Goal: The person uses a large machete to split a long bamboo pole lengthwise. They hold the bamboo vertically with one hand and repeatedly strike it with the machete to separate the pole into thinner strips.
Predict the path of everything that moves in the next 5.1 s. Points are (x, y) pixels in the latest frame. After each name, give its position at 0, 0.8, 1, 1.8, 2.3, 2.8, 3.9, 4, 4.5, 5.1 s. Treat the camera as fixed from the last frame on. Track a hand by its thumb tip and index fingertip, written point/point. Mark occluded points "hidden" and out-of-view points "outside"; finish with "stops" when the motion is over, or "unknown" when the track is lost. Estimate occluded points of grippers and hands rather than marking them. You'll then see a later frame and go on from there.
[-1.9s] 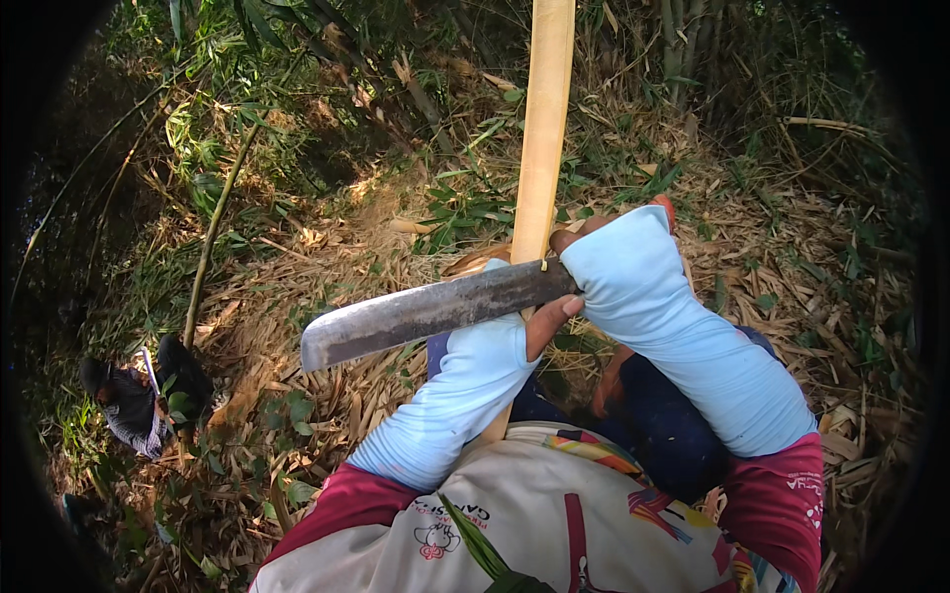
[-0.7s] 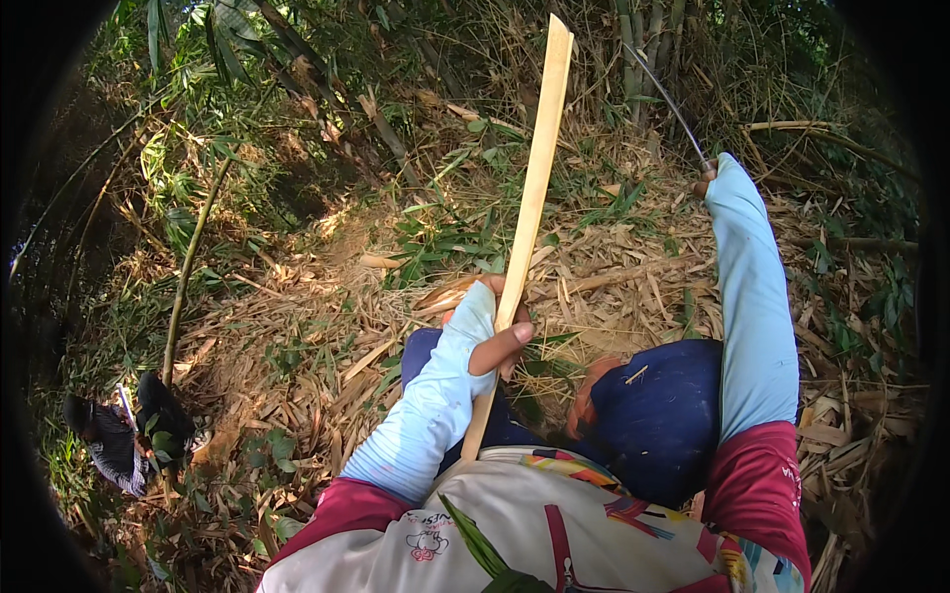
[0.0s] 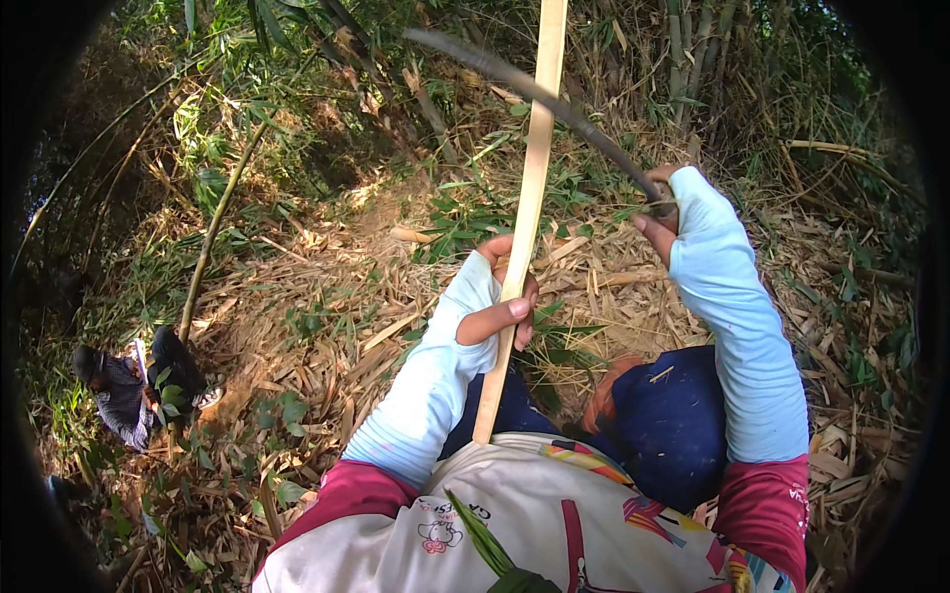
steel machete: (552, 104) (434, 344) (433, 345) (433, 348) (431, 340) (432, 348) (430, 349) stops
split bamboo strip: (527, 219) (507, 234) (511, 236) (509, 241) (509, 242) (504, 244) (508, 245) stops
left hand: (530, 303)/(522, 241) (543, 354)/(499, 254) (554, 352)/(503, 257) (557, 354)/(497, 262) (562, 345)/(502, 273) (558, 350)/(492, 271) (561, 353)/(496, 280) (560, 351)/(497, 284) (566, 361)/(498, 283) (565, 359)/(501, 293)
right hand: (642, 221)/(650, 187) (563, 328)/(557, 303) (558, 309)/(554, 296) (558, 316)/(555, 312) (556, 310)/(554, 299) (552, 324)/(555, 319) (555, 322)/(553, 313) (555, 321)/(553, 311) (550, 344)/(547, 318) (551, 326)/(548, 313)

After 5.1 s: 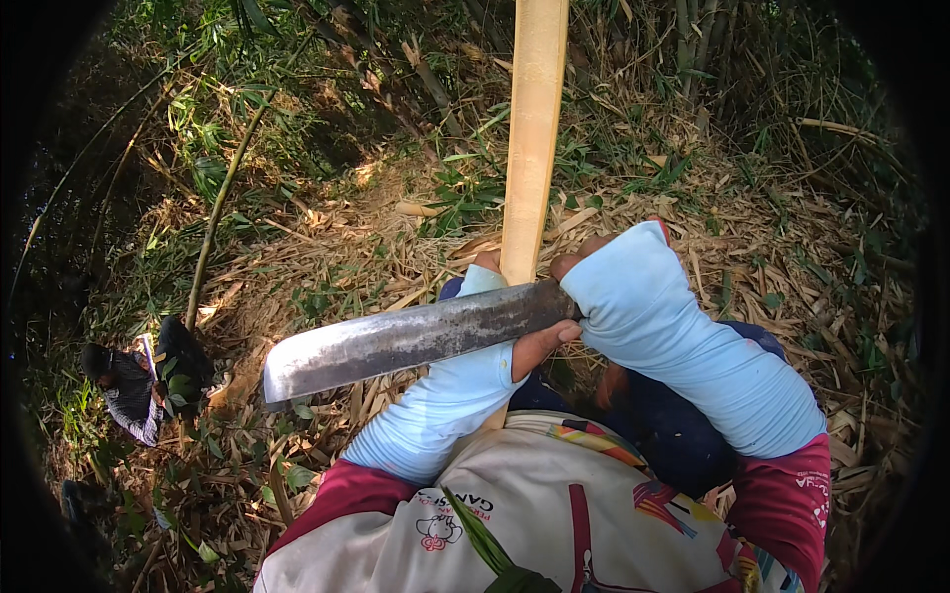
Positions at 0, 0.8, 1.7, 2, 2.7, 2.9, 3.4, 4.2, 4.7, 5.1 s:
steel machete: (436, 332) (434, 342) (433, 332) (434, 331) (439, 324) (437, 316) (440, 315) (454, 283) (524, 98) (739, 22)
split bamboo strip: (524, 215) (523, 216) (520, 218) (520, 219) (529, 216) (532, 214) (528, 213) (541, 204) (571, 207) (638, 214)
left hand: (583, 334)/(513, 265) (580, 346)/(525, 264) (577, 336)/(519, 260) (583, 336)/(522, 262) (585, 323)/(535, 251) (580, 317)/(548, 256) (573, 324)/(532, 254) (579, 289)/(558, 250) (592, 311)/(558, 280) (623, 331)/(592, 304)
right hand: (567, 299)/(563, 285) (561, 329)/(567, 288) (564, 317)/(570, 290) (566, 319)/(573, 287) (573, 288)/(574, 272) (572, 281)/(572, 264) (573, 287)/(575, 281) (584, 256)/(588, 249) (669, 174)/(659, 152) (746, 117)/(765, 109)

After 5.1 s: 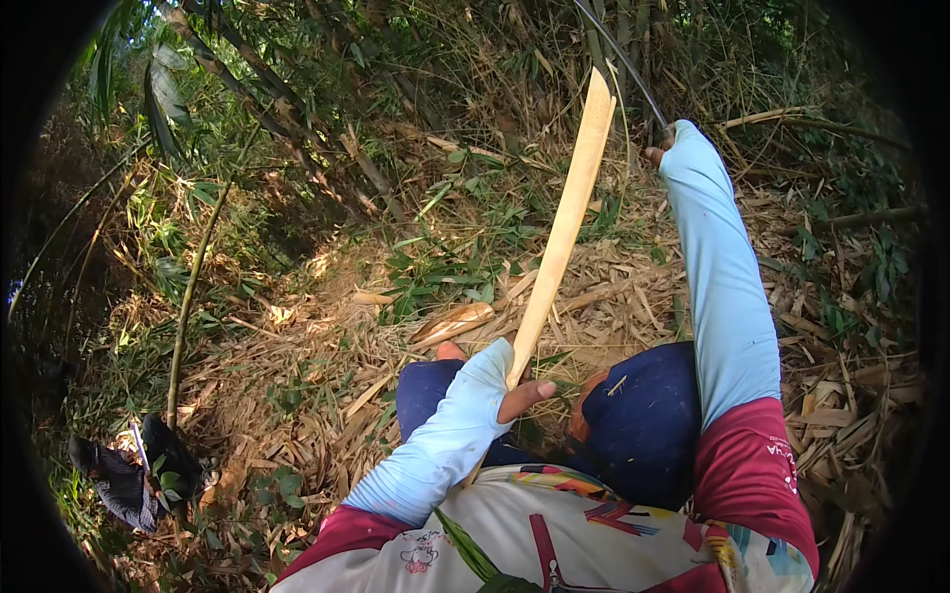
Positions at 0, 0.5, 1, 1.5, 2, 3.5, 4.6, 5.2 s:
steel machete: (626, 62) (643, 87) (582, 103) (553, 112) (428, 252) (417, 436) (439, 219) (533, 71)
split bamboo strip: (548, 282) (482, 273) (424, 294) (380, 305) (394, 304) (472, 340) (495, 302) (510, 289)
left hand: (552, 386)/(523, 369) (475, 341)/(497, 310) (396, 334)/(454, 308) (369, 332)/(403, 314) (427, 363)/(406, 315) (526, 417)/(492, 366) (518, 369)/(482, 376) (520, 369)/(492, 374)
right hand: (646, 154)/(664, 140) (641, 181)/(650, 158) (606, 208)/(609, 181) (602, 223)/(605, 189) (545, 308)/(535, 270) (536, 374)/(520, 354) (582, 250)/(564, 226) (622, 154)/(623, 143)

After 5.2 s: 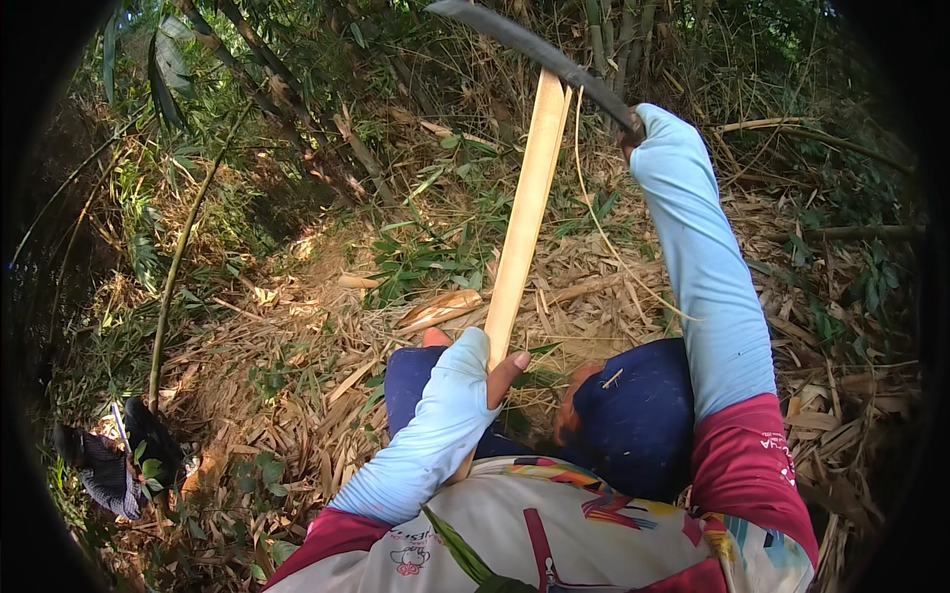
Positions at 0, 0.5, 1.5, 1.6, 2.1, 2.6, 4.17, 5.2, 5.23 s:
steel machete: (546, 56) (658, 81) (545, 116) (546, 122) (538, 135) (500, 156) (410, 391) (402, 375) (401, 377)
split bamboo strip: (512, 274) (500, 274) (330, 328) (334, 326) (355, 318) (372, 313) (478, 309) stops
left hand: (520, 357)/(489, 362) (491, 337)/(495, 328) (315, 350)/(360, 334) (318, 348)/(363, 338) (338, 351)/(396, 357) (371, 371)/(411, 327) (532, 383)/(495, 330) (524, 380)/(488, 329) (523, 382)/(487, 327)
right hand: (629, 146)/(631, 135) (658, 179)/(669, 165) (587, 234)/(595, 211) (587, 239)/(595, 216) (587, 250)/(594, 227) (574, 271)/(577, 247) (538, 345)/(521, 325) (524, 350)/(518, 335) (526, 349)/(519, 334)

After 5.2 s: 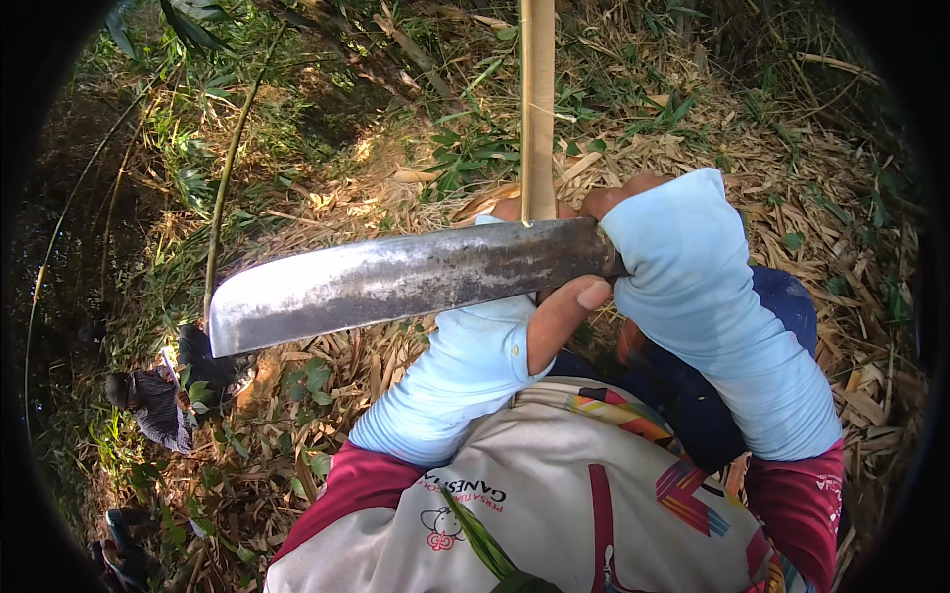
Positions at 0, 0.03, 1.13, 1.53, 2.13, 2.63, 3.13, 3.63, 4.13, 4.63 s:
steel machete: (438, 271) (437, 274) (448, 309) (447, 307) (441, 298) (442, 289) (444, 284) (444, 275) (470, 195) (480, 189)
split bamboo strip: (537, 185) (538, 186) (544, 203) (544, 204) (538, 204) (546, 208) (553, 206) (542, 199) (548, 153) (548, 146)
left hand: (599, 288)/(554, 214) (597, 291)/(553, 211) (604, 310)/(559, 209) (607, 313)/(563, 233) (603, 317)/(546, 212) (604, 308)/(556, 205) (611, 306)/(568, 223) (598, 284)/(561, 214) (590, 204)/(573, 188) (582, 221)/(567, 197)
right hand: (602, 246)/(594, 225) (604, 246)/(595, 224) (598, 253)/(595, 233) (600, 257)/(598, 238) (599, 267)/(597, 259) (607, 296)/(581, 230) (614, 302)/(575, 220) (594, 262)/(584, 218) (612, 195)/(616, 177) (633, 165)/(632, 160)

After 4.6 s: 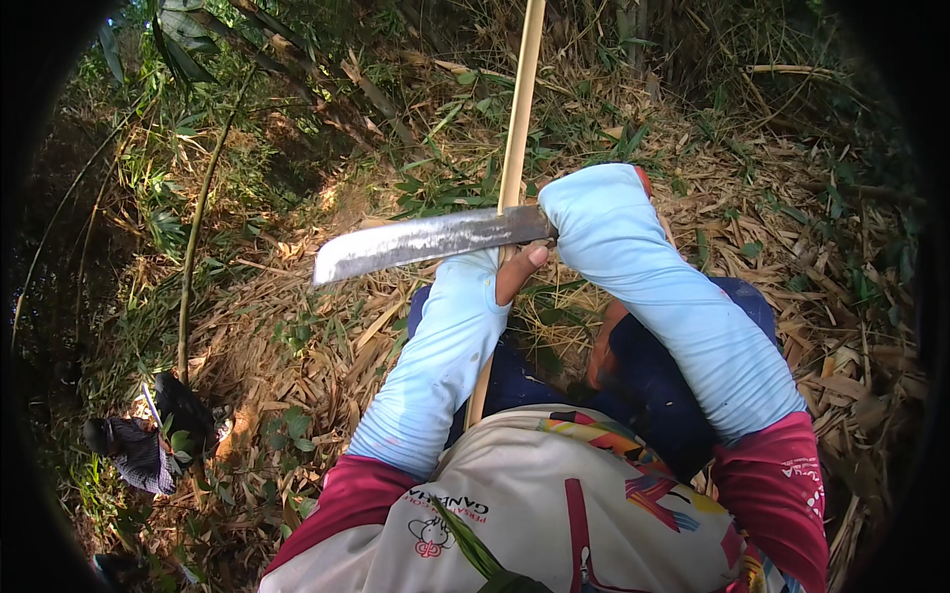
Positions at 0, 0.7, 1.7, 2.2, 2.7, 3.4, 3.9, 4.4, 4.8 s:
steel machete: (448, 236) (684, 38) (421, 316) (421, 326) (413, 317) (412, 323) (416, 324) (417, 301) (506, 45)
split bamboo strip: (509, 193) (506, 209) (500, 209) (504, 210) (501, 212) (495, 212) (498, 212) (495, 211) (525, 214)
left hand: (543, 259)/(528, 237) (493, 265)/(524, 216) (571, 304)/(494, 192) (573, 312)/(501, 213) (568, 308)/(503, 218) (563, 314)/(498, 219) (567, 315)/(496, 225) (557, 293)/(503, 226) (550, 297)/(529, 249)
right hand: (588, 203)/(587, 198) (661, 114)/(679, 97) (567, 261)/(566, 250) (569, 264)/(564, 252) (564, 262)/(554, 253) (559, 277)/(550, 269) (560, 271)/(549, 266) (559, 261)/(558, 254) (639, 134)/(635, 117)

